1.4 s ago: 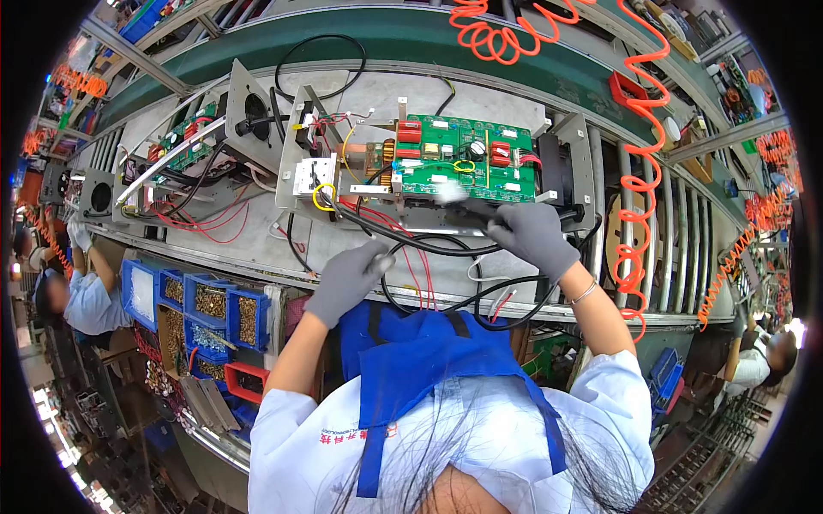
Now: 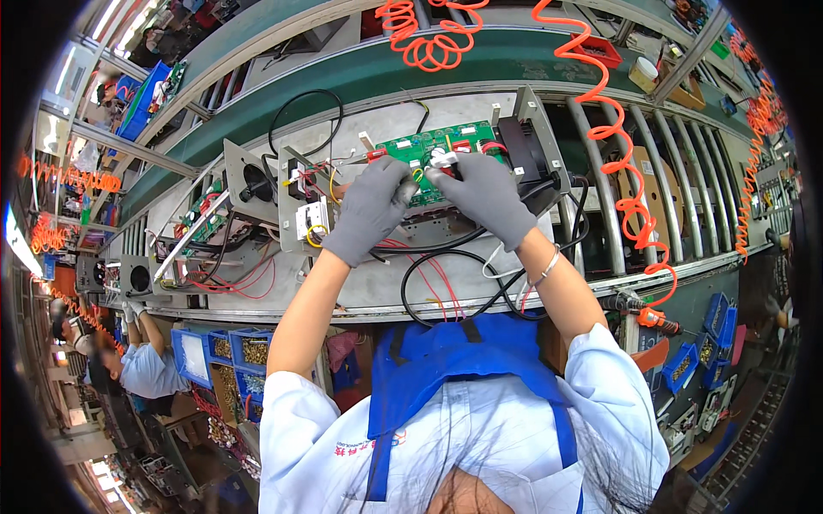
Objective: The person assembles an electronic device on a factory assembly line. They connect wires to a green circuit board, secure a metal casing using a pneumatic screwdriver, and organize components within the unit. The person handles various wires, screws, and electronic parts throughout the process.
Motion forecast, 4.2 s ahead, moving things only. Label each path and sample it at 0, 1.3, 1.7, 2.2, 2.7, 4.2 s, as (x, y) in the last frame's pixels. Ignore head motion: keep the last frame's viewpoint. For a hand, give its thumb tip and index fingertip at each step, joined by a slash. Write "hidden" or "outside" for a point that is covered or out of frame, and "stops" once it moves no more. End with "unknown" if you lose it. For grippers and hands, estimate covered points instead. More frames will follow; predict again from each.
black-sleeved wire harness with white connectors: (444, 161) (443, 200) (395, 205) (425, 198) (444, 197) (452, 199)
left hand: (412, 186)/(406, 176) (335, 149)/(341, 142) (382, 172)/(380, 163) (378, 169)/(379, 157) (390, 179)/(391, 167) (393, 187)/(391, 150)
right hand: (430, 174)/(454, 179) (408, 170)/(419, 175) (390, 181)/(380, 185) (392, 170)/(393, 159) (405, 178)/(404, 168) (412, 176)/(411, 154)

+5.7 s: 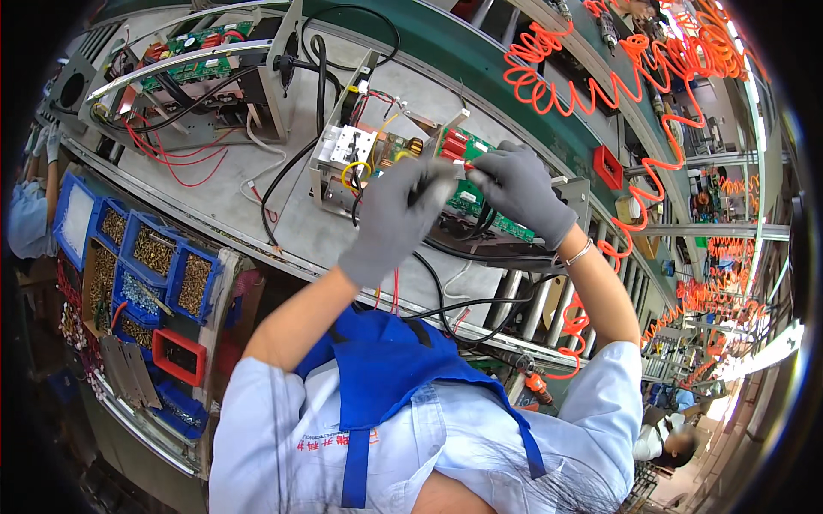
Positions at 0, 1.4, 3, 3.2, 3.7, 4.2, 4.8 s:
left hand: (453, 188)/(449, 172) (424, 203)/(455, 249) (277, 332)/(281, 324) (299, 301)/(295, 281) (351, 189)/(355, 188) (354, 183)/(359, 181) (345, 194)/(352, 193)
right hand: (474, 180)/(477, 171) (472, 186)/(474, 184) (347, 196)/(355, 185) (354, 235)/(376, 199) (385, 327)/(387, 302) (405, 333)/(404, 314) (403, 323)/(401, 307)

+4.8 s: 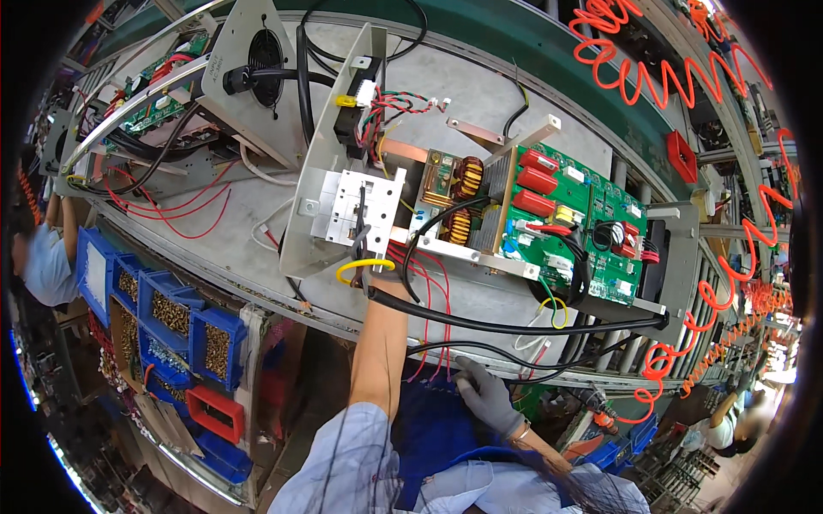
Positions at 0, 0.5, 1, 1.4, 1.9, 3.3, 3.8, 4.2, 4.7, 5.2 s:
pneumatic screwdriver: (592, 401) (592, 401) (596, 397) (580, 392) outside (401, 445) (426, 437) (416, 437) (400, 411) (388, 378)
yellow ground wire with ring terminal: hidden hidden hidden hidden hidden (371, 254) (364, 245) (387, 282) (377, 266) (375, 260)
small brass screw: hidden hidden hidden hidden hidden (350, 329) (411, 317) (395, 324) (376, 296) (384, 274)
orange coiled air hose: (714, 296) (714, 296) (714, 296) (677, 310) outside (565, 436) (586, 435) (586, 433) (578, 397) (566, 372)
left hand: (386, 218)/(394, 215) (351, 271)/(363, 268) (378, 300)/(395, 303) (305, 398)/(281, 380) (230, 344)/(231, 337) (348, 322)/(355, 325) (372, 259)/(356, 230) (381, 291)/(386, 282) (373, 274)/(371, 269) (377, 266)/(378, 256)
right hand: (463, 381)/(462, 360) (517, 402)/(509, 389) (580, 394)/(587, 381) (592, 360)/(578, 361) (516, 492)/(491, 461) (397, 460)/(386, 402) (413, 459)/(419, 395) (405, 460)/(405, 401) (384, 428)/(390, 376) (367, 393)/(387, 348)

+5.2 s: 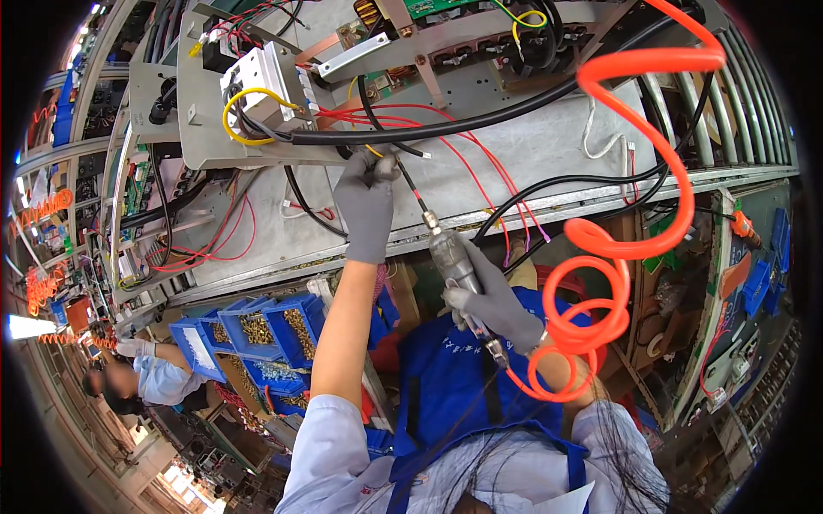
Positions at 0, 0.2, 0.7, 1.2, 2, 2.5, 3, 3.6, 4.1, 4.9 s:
pneumatic screwdriver: (453, 261) (446, 244) (445, 244) (440, 246) (438, 243) (444, 247) (571, 364) (704, 224) (704, 197) (719, 209)
yellow ground wire with ring terminal: (375, 152) (374, 146) (378, 144) (359, 135) hidden hidden hidden hidden hidden hidden
orange coiled air hose: (656, 148) (622, 148) (575, 178) (458, 129) (404, 111) (416, 109) (719, 182) hidden hidden hidden
left hand: (389, 160)/(387, 151) (384, 150)/(380, 143) (387, 147)/(372, 135) (379, 144)/(375, 136) (367, 139)/(356, 135) (372, 140)/(360, 136) (378, 133)/(358, 135) (530, 155)/(516, 141) (532, 135)/(526, 126) (389, 161)/(387, 153)
right hand: (450, 296)/(455, 238) (437, 277)/(449, 218) (428, 270)/(444, 218) (420, 286)/(432, 245) (423, 260)/(430, 242) (426, 267)/(429, 263) (511, 340)/(505, 345) (682, 180)/(673, 181) (679, 168)/(673, 169) (642, 236)/(619, 240)

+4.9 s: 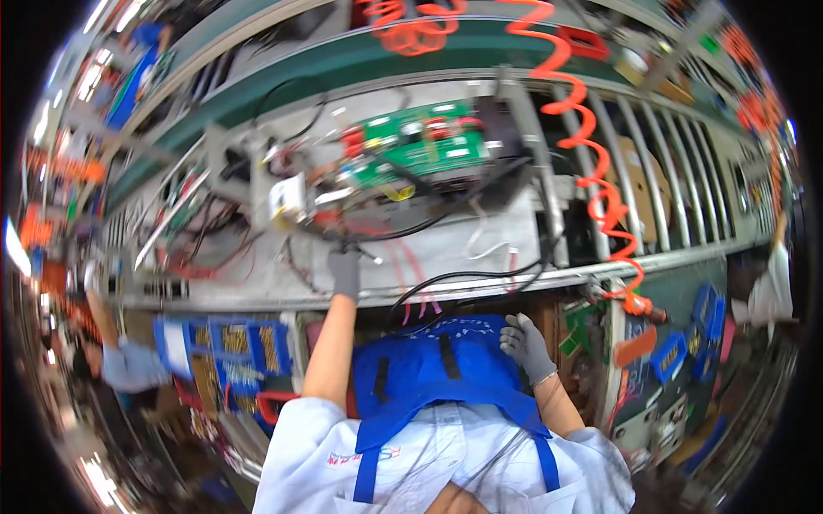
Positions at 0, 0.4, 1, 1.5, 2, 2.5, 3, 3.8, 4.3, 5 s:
gray rectangular metal plate: hidden hidden (256, 447) (268, 435) (265, 445) (313, 312) (316, 175) (326, 179) stops
left hand: (348, 251)/(347, 245) (351, 322)/(353, 312) (279, 423)/(270, 423) (282, 459)/(298, 465) (284, 467)/(283, 461) (283, 348)/(282, 315) (296, 129)/(304, 116) (257, 290)/(231, 278) (273, 374)/(268, 363) (306, 416)/(296, 406)
right hand: (519, 313)/(505, 318) (388, 235)/(383, 240) (345, 296)/(343, 307) (306, 306)/(303, 318) (303, 331)/(307, 333) (337, 284)/(337, 285) (308, 223)/(300, 234) (390, 258)/(376, 258) (297, 327)/(296, 328) (325, 351)/(322, 349)

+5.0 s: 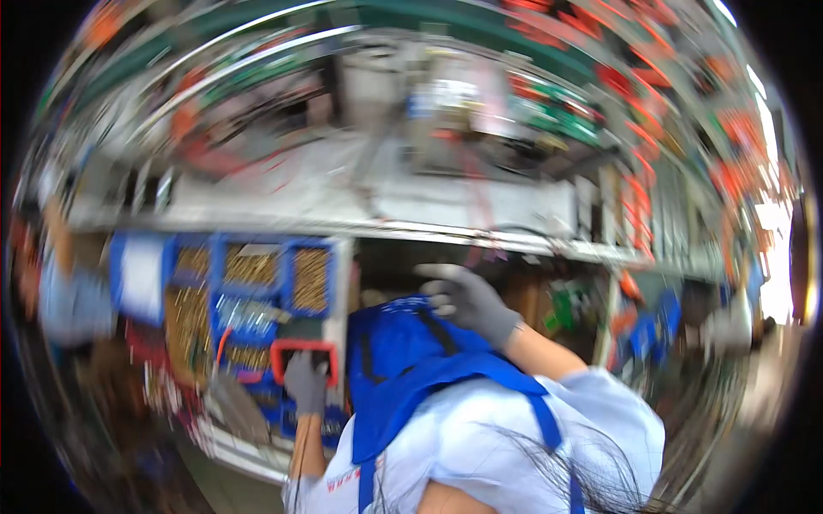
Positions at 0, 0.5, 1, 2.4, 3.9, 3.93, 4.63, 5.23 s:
pneumatic screwdriver: (611, 268) (611, 268) (603, 266) (656, 104) (572, 28) (571, 26) (552, 14) (663, 120)
small dark screw: hidden hidden hidden (573, 84) (517, 61) (517, 60) (512, 68) (568, 67)
orange coiled air hose: (639, 193) (639, 193) (639, 193) (692, 94) (654, 30) (651, 26) outside (685, 99)
left hand: (324, 367)/(312, 354) (289, 365)/(287, 358) (301, 310)/(302, 302) (501, 138)/(519, 155) (494, 134)/(501, 146) (494, 133)/(502, 146) (495, 138)/(497, 146) (504, 149)/(515, 155)
right hand: (444, 269)/(420, 270) (569, 275)/(565, 279) (587, 270)/(598, 262) (652, 99)/(655, 58) (540, 25)/outside (539, 23)/outside (527, 14)/outside (659, 124)/(645, 74)

